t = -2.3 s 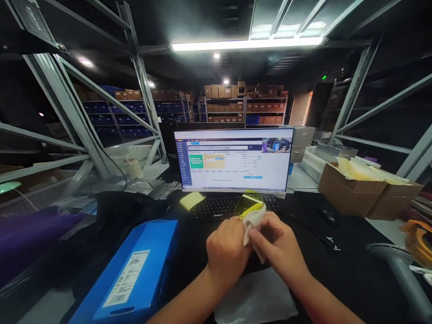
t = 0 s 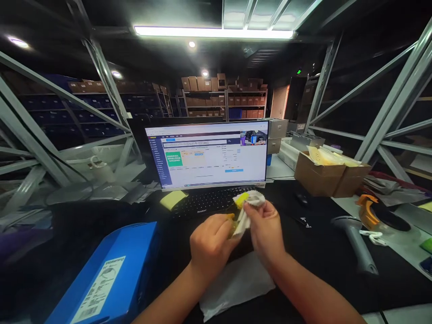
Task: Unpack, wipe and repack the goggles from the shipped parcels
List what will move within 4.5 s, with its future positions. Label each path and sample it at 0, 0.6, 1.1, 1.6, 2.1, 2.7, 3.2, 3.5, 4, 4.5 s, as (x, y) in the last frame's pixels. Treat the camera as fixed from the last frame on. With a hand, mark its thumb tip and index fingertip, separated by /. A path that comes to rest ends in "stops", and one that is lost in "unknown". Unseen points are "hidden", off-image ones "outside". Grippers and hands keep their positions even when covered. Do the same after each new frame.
yellow goggle lens: (238, 207) (239, 234) (240, 259) (241, 259) (242, 250) (238, 223) (234, 210) (241, 218) (241, 217) (211, 194)
white wiping cloth: (248, 209) (258, 225) (256, 254) (252, 252) (257, 245) (255, 212) (232, 230) (252, 208) (253, 211) (242, 206)
left hand: (236, 227)/(233, 230) (226, 244)/(229, 251) (235, 263)/(236, 262) (241, 262)/(241, 254) (235, 252)/(234, 252) (233, 230)/(230, 232) (227, 224)/(227, 230) (241, 231)/(241, 232) (239, 231)/(238, 235) (217, 209)/(214, 206)
right hand: (241, 206)/(249, 209) (253, 235)/(271, 225) (248, 262)/(267, 244) (243, 259)/(262, 240) (247, 257)/(268, 235) (251, 202)/(255, 201) (221, 226)/(231, 223) (249, 198)/(253, 198) (246, 201)/(251, 200) (249, 194)/(244, 195)

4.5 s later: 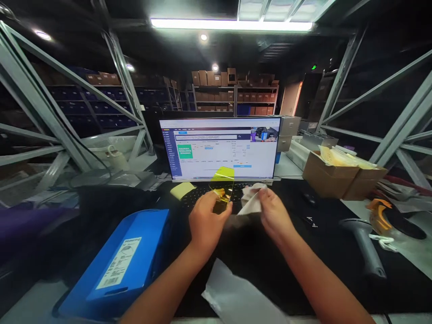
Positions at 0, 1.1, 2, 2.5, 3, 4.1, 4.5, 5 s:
yellow goggle lens: (222, 185) hidden (246, 227) (227, 193) (227, 190) (231, 196) stops
white wiping cloth: (252, 199) (243, 238) (266, 229) (254, 197) (239, 203) (259, 213) (258, 207) (243, 206)
left hand: (227, 200)/(224, 197) (232, 222)/(240, 214) (235, 222)/(241, 216) (219, 206)/(221, 192) (220, 203)/(221, 191) (222, 206)/(224, 198) (224, 207)/(226, 195) (225, 209)/(228, 192)
right hand: (260, 188)/(254, 189) (232, 227)/(249, 229) (254, 235)/(277, 224) (262, 192)/(264, 198) (246, 199)/(252, 196) (257, 197)/(265, 205) (256, 188)/(264, 197) (247, 198)/(245, 200)

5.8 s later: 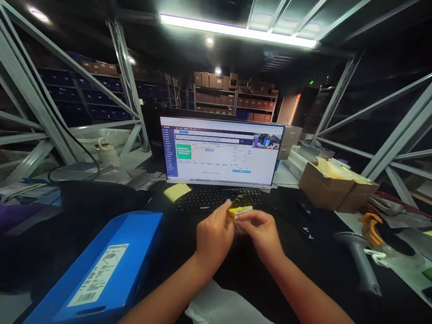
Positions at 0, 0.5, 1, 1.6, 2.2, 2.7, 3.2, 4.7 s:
yellow goggle lens: (240, 206) (236, 207) (247, 213) (247, 213) (241, 216) (241, 226) (240, 236) (237, 207)
white wiping cloth: (242, 221) (242, 218) (258, 211) (257, 214) (253, 214) (235, 246) (252, 245) (238, 222)
left hand: (226, 216)/(229, 201) (224, 218)/(228, 201) (230, 220)/(239, 203) (231, 222)/(240, 204) (226, 222)/(238, 205) (225, 236)/(240, 243) (229, 230)/(239, 227) (222, 212)/(221, 200)
right hand: (237, 220)/(238, 218) (244, 214)/(254, 216) (249, 208)/(266, 214) (253, 205)/(265, 213) (247, 212)/(263, 217) (236, 250)/(252, 243) (247, 254)/(264, 238) (236, 217)/(254, 233)

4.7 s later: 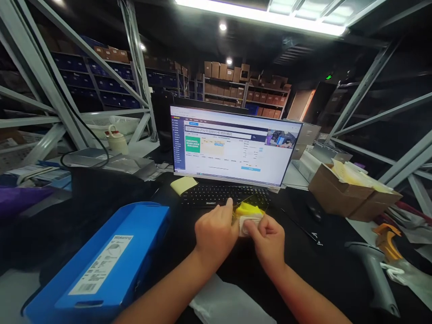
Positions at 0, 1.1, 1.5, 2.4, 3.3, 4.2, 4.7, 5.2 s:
yellow goggle lens: (248, 209) (248, 228) (245, 232) (295, 266) (287, 254) (257, 210) (265, 221) (277, 233)
translucent white lens sleeve: (224, 304) (224, 304) (224, 304) (233, 320) (229, 290) (229, 281) stops
white wiping cloth: (248, 224) (290, 207) (293, 214) (299, 227) (299, 227) (293, 224) (297, 221) (300, 260)
left hand: (232, 212)/(231, 199) (226, 219)/(241, 203) (228, 222)/(241, 208) outside/(265, 306) (260, 294)/(263, 268) (271, 237)/(270, 227) (260, 243)/(261, 242) (266, 258)/(269, 250)
right hand: (248, 220)/(266, 238) (283, 197)/(300, 204) (267, 245)/(258, 206) (309, 287)/(314, 248) (300, 279)/(307, 250) (298, 234)/(296, 228) (304, 220)/(304, 226) (316, 260)/(304, 251)

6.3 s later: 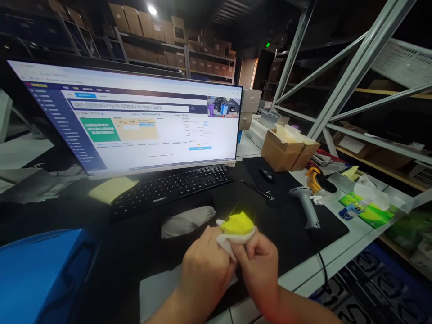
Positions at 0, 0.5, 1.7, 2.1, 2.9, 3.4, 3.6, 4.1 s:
yellow goggle lens: (238, 222) (243, 217) (244, 224) (238, 238) (249, 261) (243, 259) (240, 258) (228, 230)
white wiping cloth: (233, 240) (239, 233) (241, 247) (253, 227) (268, 265) (244, 263) (258, 257) (244, 225)
left hand: (233, 243)/(230, 242) (236, 246)/(233, 241) (239, 246)/(237, 240) (224, 254)/(232, 247) (228, 270)/(232, 271) (225, 260)/(228, 263) (223, 265)/(234, 262) (212, 241)/(224, 233)
right hand: (231, 239)/(253, 258) (242, 228)/(258, 248) (237, 245)/(262, 256) (256, 224)/(277, 223) (269, 263)/(285, 245) (241, 262)/(262, 248) (260, 252)/(277, 235) (245, 223)/(260, 236)

